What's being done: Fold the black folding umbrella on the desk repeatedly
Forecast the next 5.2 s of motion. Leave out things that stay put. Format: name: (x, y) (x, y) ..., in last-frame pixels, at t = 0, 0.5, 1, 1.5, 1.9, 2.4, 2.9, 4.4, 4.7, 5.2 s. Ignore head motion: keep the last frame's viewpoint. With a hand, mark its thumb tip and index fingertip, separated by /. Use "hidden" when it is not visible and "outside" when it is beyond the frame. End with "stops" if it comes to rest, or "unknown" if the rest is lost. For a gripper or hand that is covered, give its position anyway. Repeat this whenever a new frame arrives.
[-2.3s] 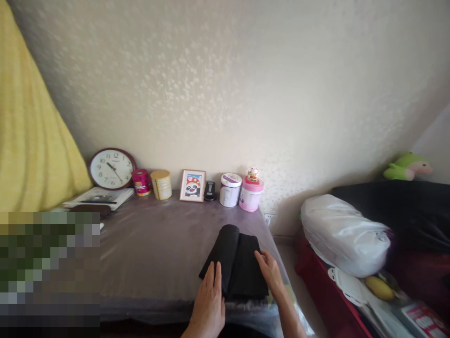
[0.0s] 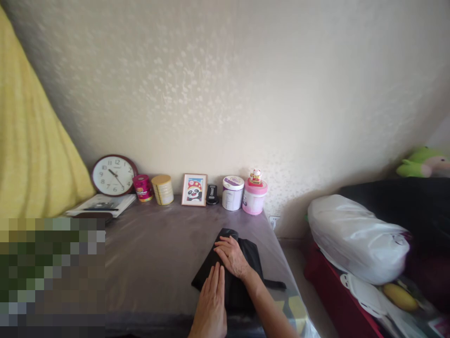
left hand: (215, 311)/(223, 270) (213, 309)/(221, 268) (212, 310)/(219, 272) (211, 310)/(218, 270) (210, 313)/(218, 270) (210, 315)/(215, 274) (212, 308)/(213, 283) (221, 294)/(224, 272) (220, 295)/(222, 270) (218, 303)/(219, 270)
right hand: (219, 249)/(213, 251) (216, 250)/(211, 253) (239, 235)/(236, 231) (258, 255)/(257, 254) (252, 253)/(251, 255) (225, 237)/(225, 234) (216, 243)/(218, 237) (216, 253)/(211, 253) (226, 235)/(222, 230) (221, 243)/(215, 240)

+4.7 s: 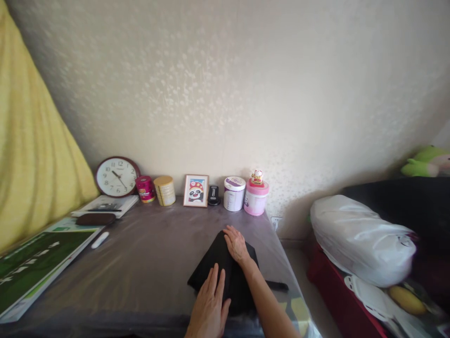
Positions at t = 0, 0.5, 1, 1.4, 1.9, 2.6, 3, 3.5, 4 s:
left hand: (222, 297)/(224, 271) (220, 305)/(221, 271) (211, 309)/(217, 268) (211, 308)/(215, 268) (212, 310)/(216, 268) (213, 313)/(217, 269) (214, 313)/(217, 273) (210, 306)/(209, 281) (212, 317)/(222, 277)
right hand: (228, 236)/(223, 231) (222, 244)/(217, 241) (250, 257)/(245, 249) (259, 257)/(256, 258) (254, 256)/(253, 259) (248, 240)/(244, 246) (224, 234)/(222, 234) (213, 241)/(214, 237) (211, 249)/(206, 248)

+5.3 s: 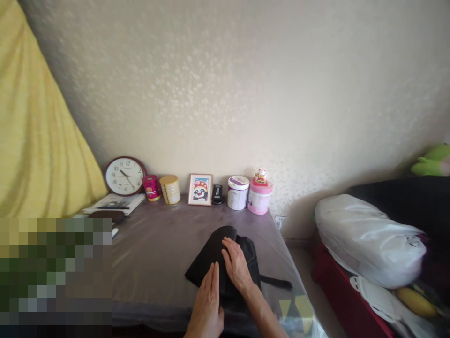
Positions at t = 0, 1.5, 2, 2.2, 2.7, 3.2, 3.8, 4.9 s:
black folding umbrella: (224, 264) (253, 267) (242, 269) (241, 266) (248, 273) stops
left hand: (211, 310)/(218, 267) (211, 294)/(218, 272) (220, 295)/(222, 270) (225, 297)/(219, 263) (222, 309)/(224, 266) (222, 309)/(224, 267) (226, 317)/(224, 276) (226, 319)/(235, 273)

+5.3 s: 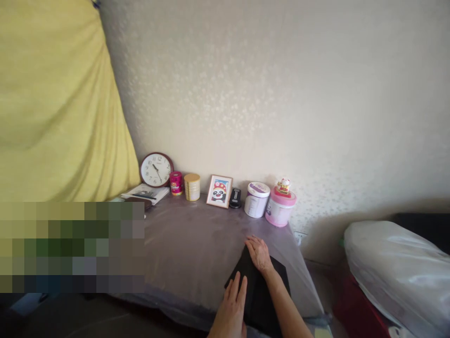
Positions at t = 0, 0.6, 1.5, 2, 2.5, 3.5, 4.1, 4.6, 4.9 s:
left hand: (235, 332)/(244, 279) (236, 333)/(243, 278) (237, 327)/(242, 278) (236, 326)/(241, 277) (236, 324)/(242, 287) (238, 316)/(244, 281) (239, 317)/(241, 280) (238, 315)/(242, 279) (235, 325)/(240, 279)
right hand: (248, 242)/(244, 242) (254, 247)/(250, 244) (283, 279)/(284, 277) (266, 257)/(262, 259) (244, 251)/(245, 246) (240, 267)/(234, 264) (252, 243)/(248, 239) (266, 250)/(263, 244) (283, 271)/(280, 271)

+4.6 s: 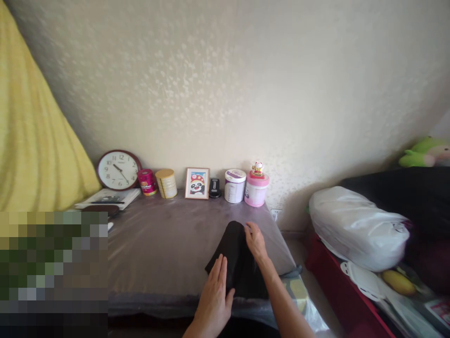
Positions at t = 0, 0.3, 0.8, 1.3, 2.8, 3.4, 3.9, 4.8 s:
left hand: (226, 289)/(227, 257) (224, 298)/(224, 258) (221, 299)/(223, 258) (221, 300)/(222, 259) (221, 292)/(225, 260) (218, 295)/(222, 258) (218, 283)/(215, 252) (216, 286)/(211, 257)
right hand: (247, 227)/(244, 223) (263, 242)/(260, 243) (259, 243)/(257, 249) (247, 226)/(244, 234) (219, 246)/(219, 233) (238, 233)/(236, 227) (253, 245)/(254, 240) (247, 244)/(247, 243)

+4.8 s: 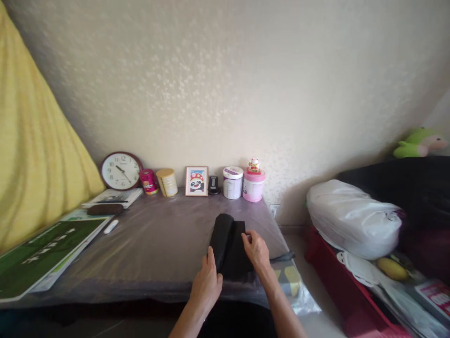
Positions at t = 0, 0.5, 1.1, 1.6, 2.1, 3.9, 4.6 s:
right hand: (244, 235)/(245, 235) (231, 227)/(229, 225) (213, 230)/(215, 225) (212, 233)/(208, 233) (210, 241)/(204, 242) (218, 230)/(220, 224) (209, 236)/(207, 240)

